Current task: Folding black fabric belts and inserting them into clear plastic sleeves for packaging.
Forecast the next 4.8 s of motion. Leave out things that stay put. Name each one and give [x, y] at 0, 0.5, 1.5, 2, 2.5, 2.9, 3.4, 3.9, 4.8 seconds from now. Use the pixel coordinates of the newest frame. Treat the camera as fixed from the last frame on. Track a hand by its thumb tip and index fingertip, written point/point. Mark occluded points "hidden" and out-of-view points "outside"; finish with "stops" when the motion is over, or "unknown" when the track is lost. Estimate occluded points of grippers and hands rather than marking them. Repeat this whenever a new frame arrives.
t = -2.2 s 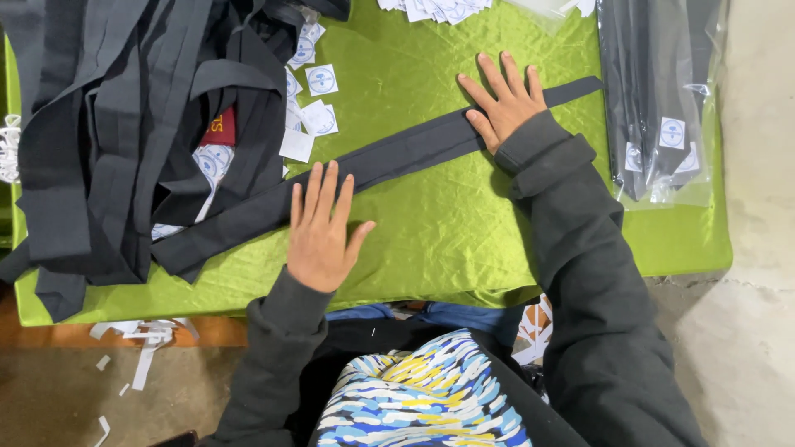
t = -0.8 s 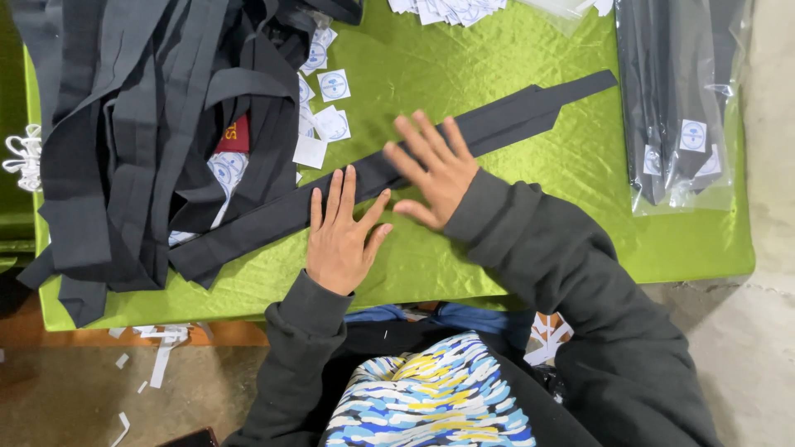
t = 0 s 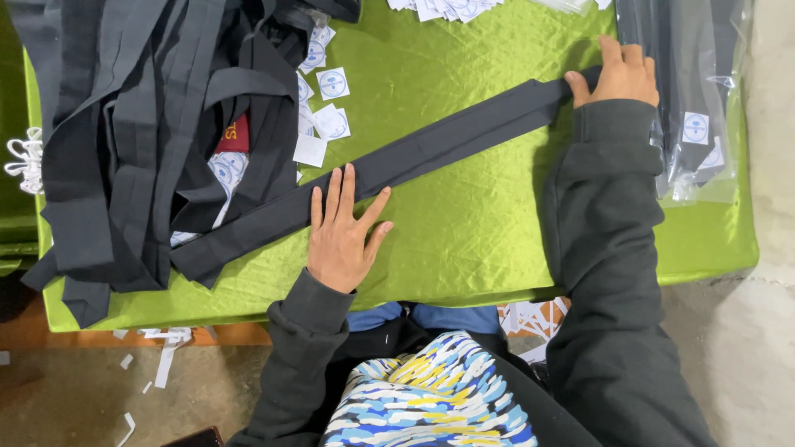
black fabric belt with pointed tip (necktie-like): [383, 168] [386, 170] [389, 167] [380, 164] [370, 179] [366, 178] [366, 176] [361, 178] [368, 175]
left hand: [388, 222]/[387, 187] [388, 222]/[387, 187] [387, 223]/[383, 190] [354, 219]/[340, 191] [242, 262]/[222, 242] [244, 261]/[223, 241] [247, 261]/[225, 241] [224, 264]/[206, 248] [475, 143]/[473, 117]
right hand: [572, 75]/[603, 42] [596, 46]/[673, 7] [580, 62]/[639, 18] [589, 58]/[643, 20] [555, 59]/[555, 45] [525, 101]/[498, 85] [499, 129]/[501, 108] [513, 109]/[512, 107] [532, 95]/[528, 87]

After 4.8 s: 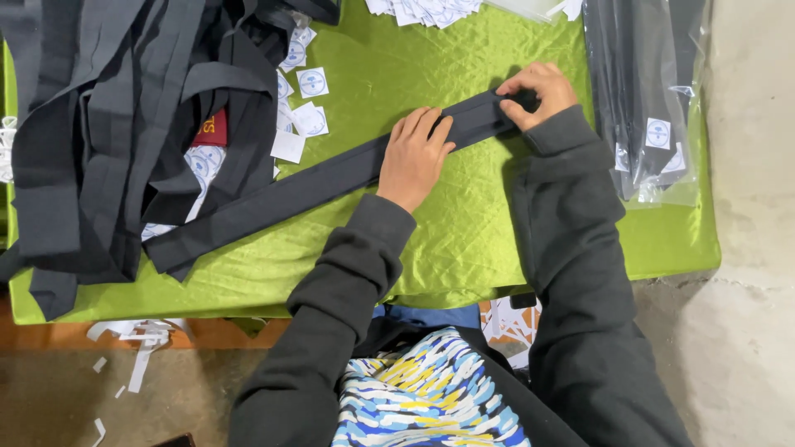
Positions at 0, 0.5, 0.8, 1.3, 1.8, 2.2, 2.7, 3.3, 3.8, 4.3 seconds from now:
left hand: [450, 145]/[447, 119] [437, 141]/[444, 133] [452, 165]/[449, 129] [441, 174]/[439, 132] [422, 178]/[422, 138] [419, 176]/[421, 143] [419, 178]/[424, 143] [412, 181]/[417, 148] [411, 179]/[413, 149] [410, 175]/[413, 150]
right hand: [504, 101]/[501, 93] [488, 123]/[491, 102] [467, 106]/[463, 76] [427, 132]/[442, 84] [481, 96]/[483, 64] [427, 119]/[418, 83] [441, 113]/[444, 74] [480, 90]/[485, 60] stops

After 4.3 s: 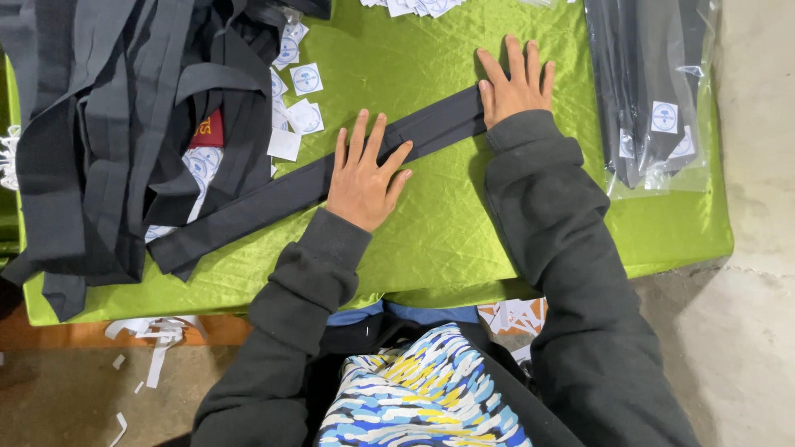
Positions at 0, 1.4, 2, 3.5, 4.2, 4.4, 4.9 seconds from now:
black fabric belt with pointed tip (necktie-like): [332, 173] [332, 173] [332, 173] [336, 170] [327, 176] [323, 178] [308, 177]
left hand: [408, 169]/[411, 144] [408, 163]/[413, 144] [405, 168]/[411, 143] [147, 256]/[127, 247] [153, 266]/[117, 254] [146, 284]/[66, 269] [263, 268]/[217, 221]
right hand: [481, 80]/[482, 50] [479, 77]/[491, 45] [410, 142]/[420, 95] [546, 62]/[543, 39] [524, 66]/[518, 58] [354, 195]/[348, 174] [292, 224]/[287, 216]

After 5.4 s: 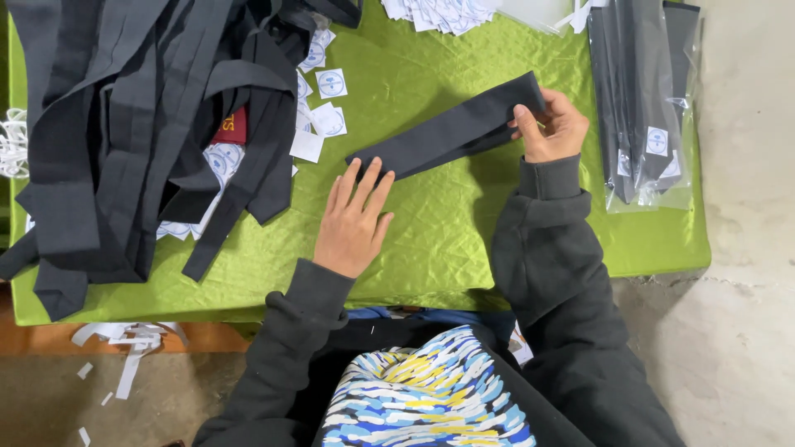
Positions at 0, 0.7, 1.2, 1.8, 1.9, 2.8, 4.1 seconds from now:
black fabric belt with pointed tip (necktie-like): [447, 134] [463, 137] [417, 136] [421, 137] [430, 149] [433, 187] [426, 193]
left hand: [390, 212]/[393, 175] [433, 202]/[435, 162] [424, 106]/[410, 80] [407, 106]/[378, 58] [422, 115]/[385, 68] [434, 132]/[426, 135] [438, 133]/[422, 141]
right hand: [519, 105]/[528, 91] [524, 92]/[558, 61] [484, 114]/[443, 102] [427, 94]/[439, 56] [433, 93]/[453, 48] [416, 106]/[427, 76] [430, 97]/[435, 107]

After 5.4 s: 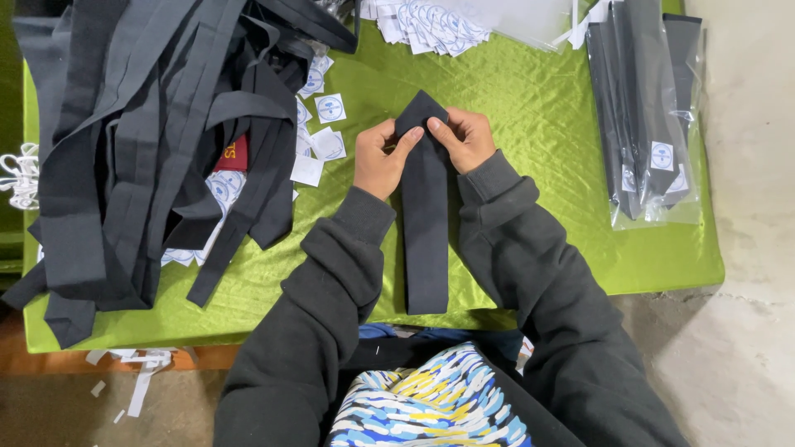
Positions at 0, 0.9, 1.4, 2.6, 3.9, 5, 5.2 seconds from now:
black fabric belt with pointed tip (necktie-like): [425, 204] [422, 173] [435, 147] [433, 112] [419, 100] [408, 63] [410, 64]
left hand: [413, 130]/[412, 136] [406, 120]/[404, 151] [429, 137]/[424, 149] [428, 135]/[420, 97] [406, 126]/[412, 104] [406, 125]/[403, 104] [421, 138]/[418, 109]
right hand: [426, 115]/[428, 133] [431, 123]/[436, 147] [443, 99]/[440, 127] [443, 110]/[439, 133] [408, 149]/[420, 136] [422, 125]/[426, 139] [437, 113]/[432, 139]

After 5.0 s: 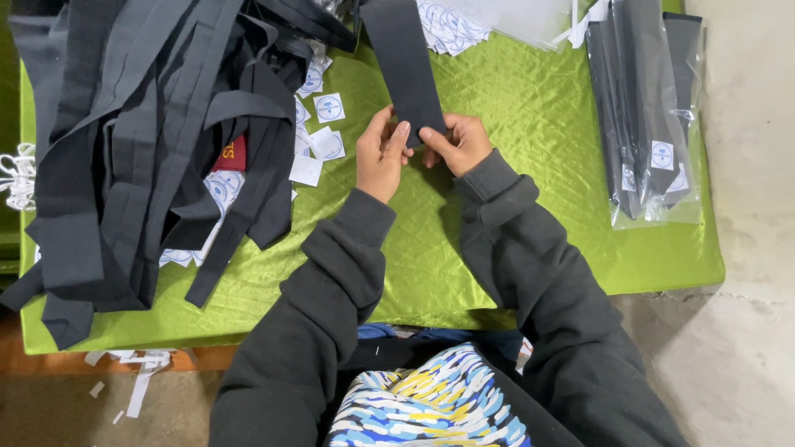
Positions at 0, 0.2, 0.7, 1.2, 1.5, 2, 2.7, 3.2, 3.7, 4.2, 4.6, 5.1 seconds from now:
black fabric belt with pointed tip (necktie-like): [405, 65] [407, 65] [411, 90] [408, 103] [401, 110] [421, 141] [431, 158] [441, 175] [427, 184] [432, 205] [429, 196] [433, 204]
left hand: [403, 126]/[400, 105] [418, 139]/[415, 110] [399, 124]/[408, 135] [411, 133]/[414, 127] [397, 119]/[400, 105] [408, 126]/[411, 114] [419, 127]/[420, 112] [435, 154]/[432, 123] [419, 135]/[414, 113] [434, 149]/[430, 127] [427, 140]/[411, 105] [434, 153]/[441, 138]
right hand: [419, 126]/[423, 140] [434, 114]/[429, 140] [433, 117]/[440, 143] [422, 115]/[422, 129] [406, 138]/[414, 143] [422, 115]/[422, 143] [437, 117]/[438, 150] [444, 100]/[439, 116] [430, 110]/[425, 117] [435, 108]/[442, 114] [461, 95]/[453, 92] [548, 65]/[551, 44]

